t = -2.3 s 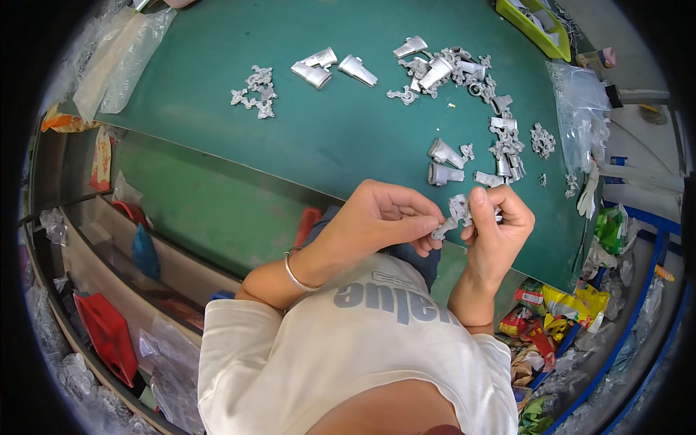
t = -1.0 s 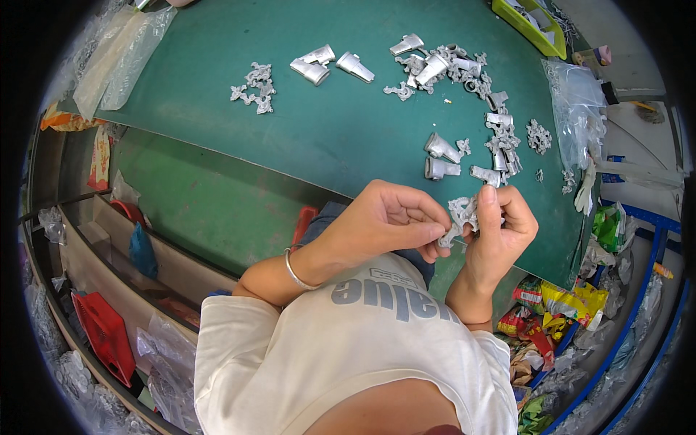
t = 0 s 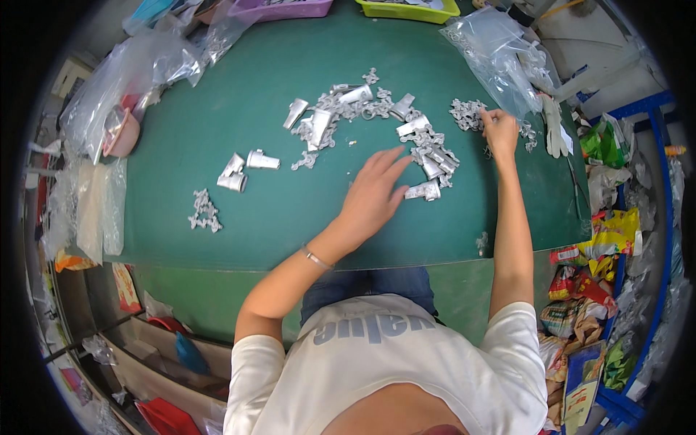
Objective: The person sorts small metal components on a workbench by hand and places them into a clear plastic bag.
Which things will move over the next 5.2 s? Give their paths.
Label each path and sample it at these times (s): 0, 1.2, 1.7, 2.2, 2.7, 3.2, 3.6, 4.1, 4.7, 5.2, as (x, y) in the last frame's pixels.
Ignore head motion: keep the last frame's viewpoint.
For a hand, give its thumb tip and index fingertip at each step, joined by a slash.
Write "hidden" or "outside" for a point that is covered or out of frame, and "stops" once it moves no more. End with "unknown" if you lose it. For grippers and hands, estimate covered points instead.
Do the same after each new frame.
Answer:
bunch of grey metal brackets: hidden (430, 165) (452, 180) (460, 189) (460, 198) (457, 198) (466, 204) (488, 215) (483, 237) (473, 230)
grey three-armed metal bracket: hidden (386, 146) (385, 152) (390, 162) (415, 168) (437, 180) (438, 187) (454, 199) (461, 218) (450, 211)
left hand: (405, 188)/(412, 160) (351, 170)/(353, 160) (382, 156)/(387, 144) (383, 170)/(390, 158) (409, 167)/(414, 155) (412, 174)/(420, 170) (416, 180)/(424, 174) (429, 192)/(438, 191) (435, 215)/(442, 221) (429, 213)/(436, 216)
right hand: (483, 112)/(486, 118) (427, 164)/(423, 151) (463, 182)/(463, 164) (468, 177)/(453, 178) (470, 183)/(456, 184) (467, 189)/(457, 187) (456, 191)/(450, 183) (461, 206)/(462, 192) (480, 205)/(473, 218) (467, 197)/(460, 209)

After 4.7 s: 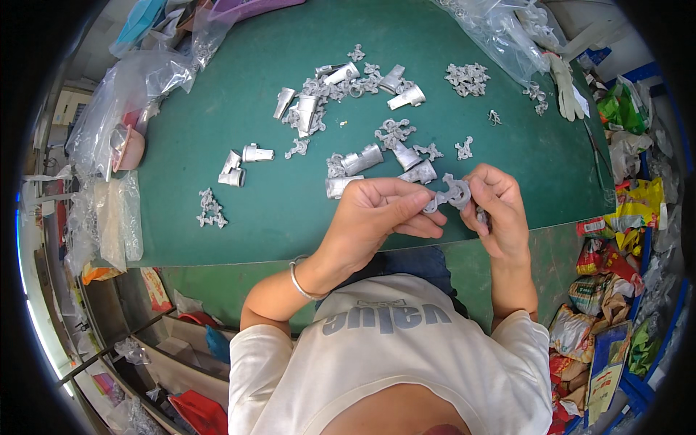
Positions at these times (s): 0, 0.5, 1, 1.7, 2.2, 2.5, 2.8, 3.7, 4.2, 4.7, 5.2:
bunch of grey metal brackets: (481, 214) (472, 206) (477, 202) (525, 234) hidden hidden hidden hidden hidden hidden hidden
grey three-armed metal bracket: (451, 194) (442, 186) (477, 197) (526, 234) hidden hidden hidden hidden hidden hidden hidden
tapered silver metal tube: (406, 98) (406, 98) (406, 98) (406, 98) (406, 98) (406, 98) (403, 101) (424, 117) stops
tapered silver metal tube: (393, 78) (393, 78) (393, 78) (393, 78) (393, 78) (393, 78) (393, 78) (393, 78) (393, 78) (376, 89) (390, 98)
tapered silver metal tube: (306, 114) (306, 114) (306, 114) (306, 114) (306, 114) (306, 114) (306, 114) (316, 122) (321, 126) (319, 161) (319, 161)
left hand: (420, 193)/(432, 198) (417, 191)/(428, 193) (426, 214)/(431, 198) (465, 229)/(471, 224) (457, 220)/(463, 216) (363, 142)/(367, 123) (360, 105)/(353, 84) (350, 98)/(341, 62) (324, 110)/(323, 82) (298, 146)/(299, 135) (284, 165)/(283, 151)
right hand: (474, 177)/(468, 193) (462, 169)/(456, 183) (484, 171)/(476, 176) (534, 236)/(532, 232) (532, 209)/(529, 205) (581, 207)/(586, 204) (415, 118)/(408, 92) (480, 87)/(487, 76) (528, 68)/(534, 60) (392, 121)/(382, 103) (368, 98)/(365, 83)

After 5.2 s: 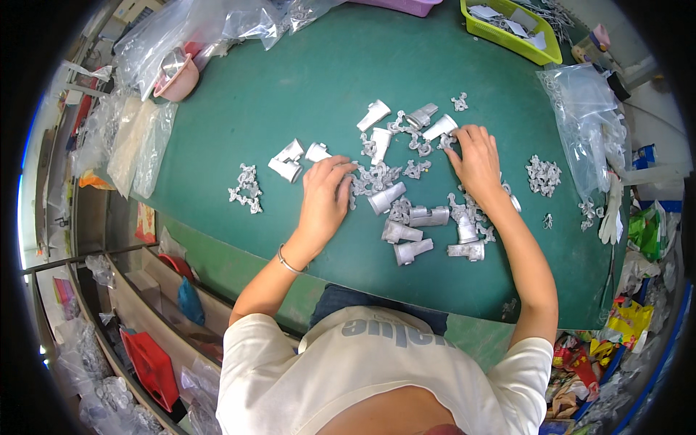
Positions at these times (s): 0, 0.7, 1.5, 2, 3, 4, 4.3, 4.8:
grey three-armed metal bracket: (447, 141) (432, 190) (404, 221) (388, 231) (375, 269) (381, 275) (379, 273) (263, 202)
tapered silver metal tube: (482, 171) (491, 188) stops
left hand: (348, 181)/(353, 168) (382, 209)/(384, 181) (389, 226)/(408, 228) (361, 220)/(396, 235) (341, 273)/(386, 267) (375, 301)/(366, 262) (377, 297)/(362, 261) (267, 209)/(256, 194)
right hand: (451, 150)/(456, 136) (446, 189)/(434, 199) (420, 217)/(411, 208) (404, 219)/(402, 206) (388, 242)/(383, 245) (398, 264)/(385, 253) (398, 262)/(388, 250) (400, 239)/(395, 230)

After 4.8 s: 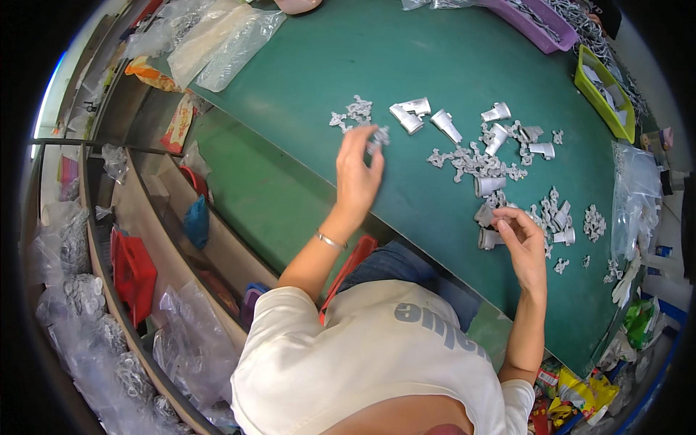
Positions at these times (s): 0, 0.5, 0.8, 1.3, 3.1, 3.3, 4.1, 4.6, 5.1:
grey three-armed metal bracket: (377, 138) (333, 82) hidden hidden hidden hidden hidden hidden hidden
grey three-armed metal bracket: hidden (517, 171) (522, 172) (510, 220) hidden hidden hidden hidden hidden
grey three-armed metal bracket: hidden hidden hidden hidden (501, 168) (506, 192) (495, 166) (490, 209) (492, 218)
small cluster of grey brackets: (353, 114) (331, 86) (322, 83) stops
left hand: (375, 147)/(375, 127) (341, 97)/(340, 83) (408, 119)/(411, 100) (494, 217)/(503, 202) (467, 174)/(475, 156) (451, 190)/(456, 173) (437, 211)/(450, 192) (469, 216)/(477, 202) (473, 231)/(480, 212)
right hand: (499, 223)/(495, 214) (532, 195)/(534, 181) (520, 183)/(525, 170) (504, 232)/(523, 212) (504, 175)/(509, 164) (509, 200)/(516, 195) (510, 168)/(496, 179) (509, 202)/(487, 226) (517, 207)/(489, 228)

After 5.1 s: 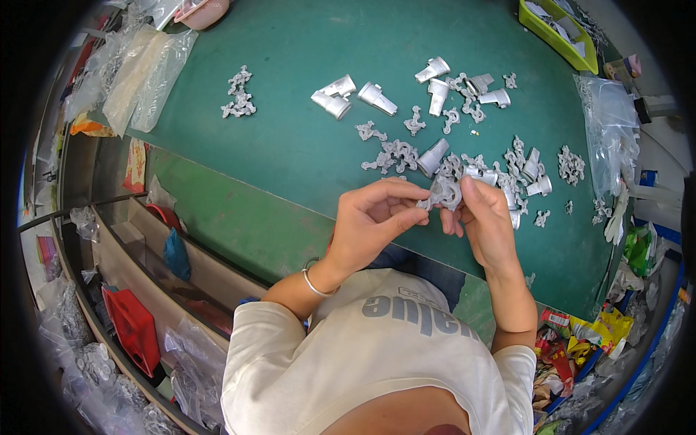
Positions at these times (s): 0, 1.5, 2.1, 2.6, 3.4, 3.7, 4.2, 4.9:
grey three-armed metal bracket: (442, 195) (437, 199) (446, 212) (458, 220) (526, 156) hidden hidden hidden
grey three-armed metal bracket: hidden hidden hidden hidden (472, 110) (472, 110) (475, 107) (478, 182)
left hand: (421, 215)/(426, 192) (403, 202)/(418, 214) (416, 227)/(428, 224) (433, 239)/(446, 232) (401, 175)/(413, 152) (391, 178)/(403, 156) (422, 174)/(436, 156) (457, 191)/(460, 169)
right hand: (469, 175)/(442, 206) (461, 186)/(451, 231) (468, 192)/(450, 191) (483, 197)/(465, 198) (517, 156)/(524, 140) (476, 178)/(481, 163) (475, 120)/(484, 103) (481, 191)/(490, 165)

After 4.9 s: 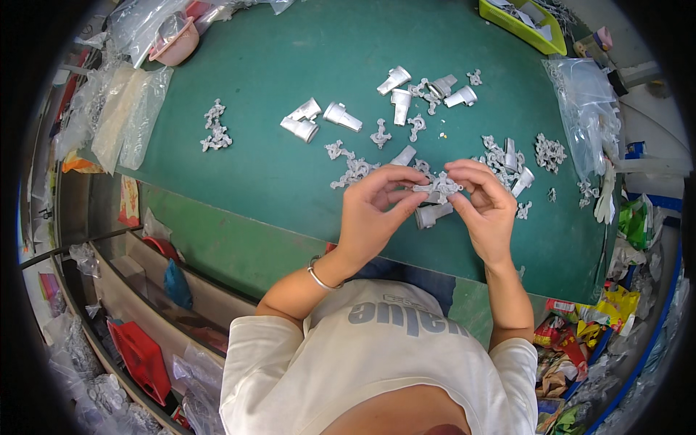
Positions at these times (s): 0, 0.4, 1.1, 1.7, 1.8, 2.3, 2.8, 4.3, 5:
grey three-armed metal bracket: (439, 187) (443, 196) (396, 169) (414, 184) (418, 188) (423, 190) (559, 158) hidden (541, 174)
small round metal disc: hidden hidden hidden hidden hidden (497, 70) (497, 70) (562, 102) (619, 152)
left hand: (423, 198)/(423, 177) (426, 206)/(425, 184) (385, 183)/(380, 165) (400, 206)/(390, 184) (402, 210)/(393, 188) (408, 211)/(407, 189) (372, 205)/(376, 193) (363, 216)/(372, 207) (349, 217)/(360, 209)
right hand: (448, 195)/(453, 168) (454, 207)/(450, 178) (435, 113)/(434, 95) (437, 170)/(429, 159) (438, 183)/(426, 173) (434, 186)/(428, 179) (569, 157)/(566, 156) (538, 104)/(533, 96) (608, 151)/(606, 149)

